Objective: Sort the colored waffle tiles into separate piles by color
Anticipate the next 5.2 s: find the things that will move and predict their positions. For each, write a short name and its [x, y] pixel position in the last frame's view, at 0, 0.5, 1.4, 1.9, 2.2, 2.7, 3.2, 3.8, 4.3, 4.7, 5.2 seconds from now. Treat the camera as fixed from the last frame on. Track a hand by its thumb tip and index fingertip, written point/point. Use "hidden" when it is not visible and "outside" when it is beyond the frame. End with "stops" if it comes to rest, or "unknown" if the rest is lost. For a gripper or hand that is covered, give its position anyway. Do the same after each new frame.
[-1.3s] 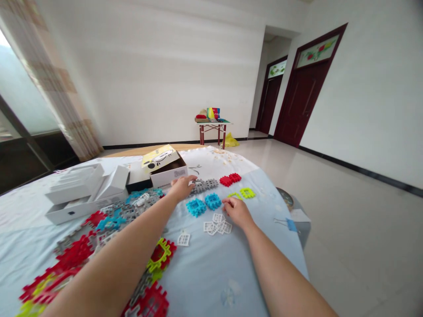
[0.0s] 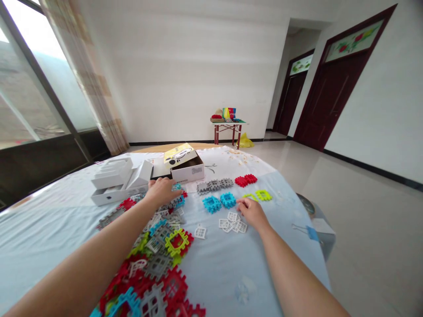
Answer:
gray waffle tile: hidden hidden hidden hidden hidden hidden [170, 196] [167, 205] [177, 199] [219, 177] [227, 180]
left hand: [183, 191]/[177, 186] [179, 201]/[174, 189] [207, 190]/[204, 180] [207, 191]/[203, 182] [203, 184]/[197, 176] [177, 202]/[173, 190] [169, 204]/[168, 192] [169, 221]/[168, 210] [183, 209]/[177, 199] [225, 186]/[218, 174] [235, 184]/[224, 177]

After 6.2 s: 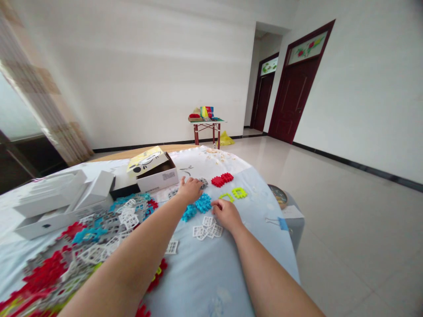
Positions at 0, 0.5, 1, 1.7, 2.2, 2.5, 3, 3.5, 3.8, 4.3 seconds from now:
small white window piece: hidden hidden hidden [131, 223] [145, 213] [206, 225] [206, 225] hidden hidden hidden
small white square window piece: [172, 247] [172, 247] [172, 247] [172, 247] [172, 247] [172, 247] [172, 249] [182, 213] hidden hidden
lime green waffle frame tile: [144, 273] [144, 273] [144, 273] [144, 273] [144, 273] [144, 273] [144, 273] [144, 273] [144, 273] [140, 264]
left hand: [203, 191]/[205, 186] [201, 184]/[200, 182] [132, 207]/[135, 206] [132, 229]/[133, 222] [141, 218]/[138, 228] [178, 227]/[183, 215] [167, 260]/[171, 247] [180, 223]/[180, 215] [147, 265]/[148, 255] [135, 277]/[138, 275]
right hand: [216, 207]/[211, 205] [216, 207]/[211, 206] [216, 207]/[212, 206] [216, 207]/[213, 205] [221, 207]/[217, 203] [223, 206]/[220, 203] [226, 203]/[224, 201] [227, 205]/[224, 201] [225, 206]/[222, 202] [224, 207]/[221, 204]

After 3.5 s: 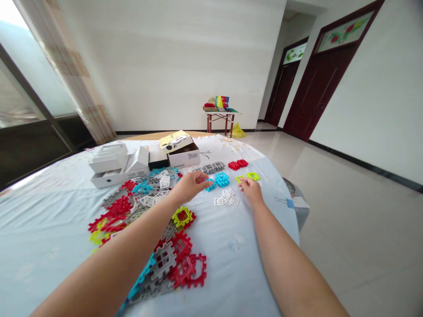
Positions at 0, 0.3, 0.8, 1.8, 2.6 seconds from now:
lime green waffle frame tile: [182, 216] [182, 216] [180, 209] hidden [240, 173]
left hand: [211, 184]/[208, 181] [188, 207]/[186, 204] [180, 214]/[179, 216] unknown
right hand: [242, 182]/[239, 180] [241, 183]/[238, 180] [240, 183]/[237, 181] [247, 190]/[243, 188] [253, 183]/[250, 182]

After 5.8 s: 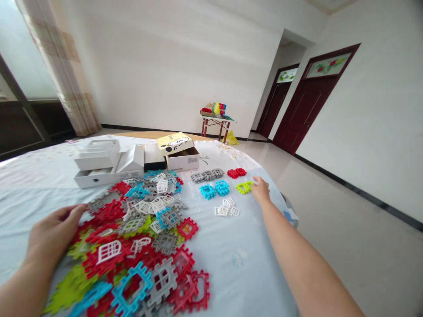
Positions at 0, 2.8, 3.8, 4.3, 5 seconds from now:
red waffle tile: [187, 229] [234, 172] stops
gray waffle tile: hidden [178, 211] [183, 210] [186, 210] [196, 177]
right hand: [254, 186]/[252, 178] [224, 179]/[223, 175] [187, 204]/[183, 201] [180, 219]/[188, 203] [196, 179]/[201, 170]

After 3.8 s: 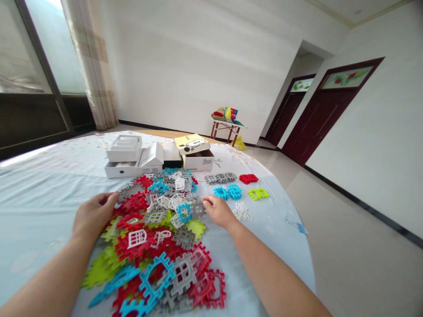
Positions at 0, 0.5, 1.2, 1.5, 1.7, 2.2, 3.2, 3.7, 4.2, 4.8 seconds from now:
gray waffle tile: [198, 208] [202, 209] [211, 177] stops
blue waffle frame tile: [184, 212] [184, 212] [184, 212] [184, 212] [184, 212] [185, 212] [204, 210] [235, 186] [234, 188] [232, 185]
right hand: [205, 202]/[200, 199] [198, 216]/[205, 201] [212, 179]/[217, 171] [212, 179]/[214, 173] [206, 195]/[204, 190] [189, 221]/[182, 209] [204, 218]/[203, 201] [233, 187]/[239, 180] [234, 191]/[238, 182] [231, 187]/[235, 181]

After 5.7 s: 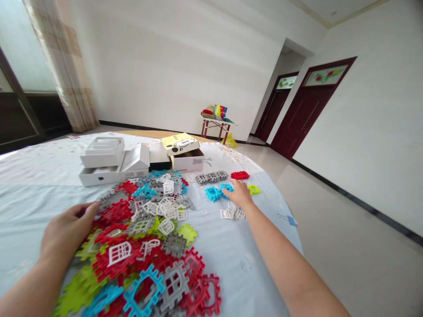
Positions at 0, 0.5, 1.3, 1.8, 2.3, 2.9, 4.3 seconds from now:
small white window piece: [182, 214] [182, 214] [182, 214] [182, 214] [182, 214] [182, 214] [234, 196]
right hand: [225, 191]/[230, 180] [228, 190]/[231, 180] [225, 196]/[228, 182] [224, 192]/[228, 178] [210, 200]/[205, 192] [200, 204]/[197, 195] [238, 196]/[234, 193]

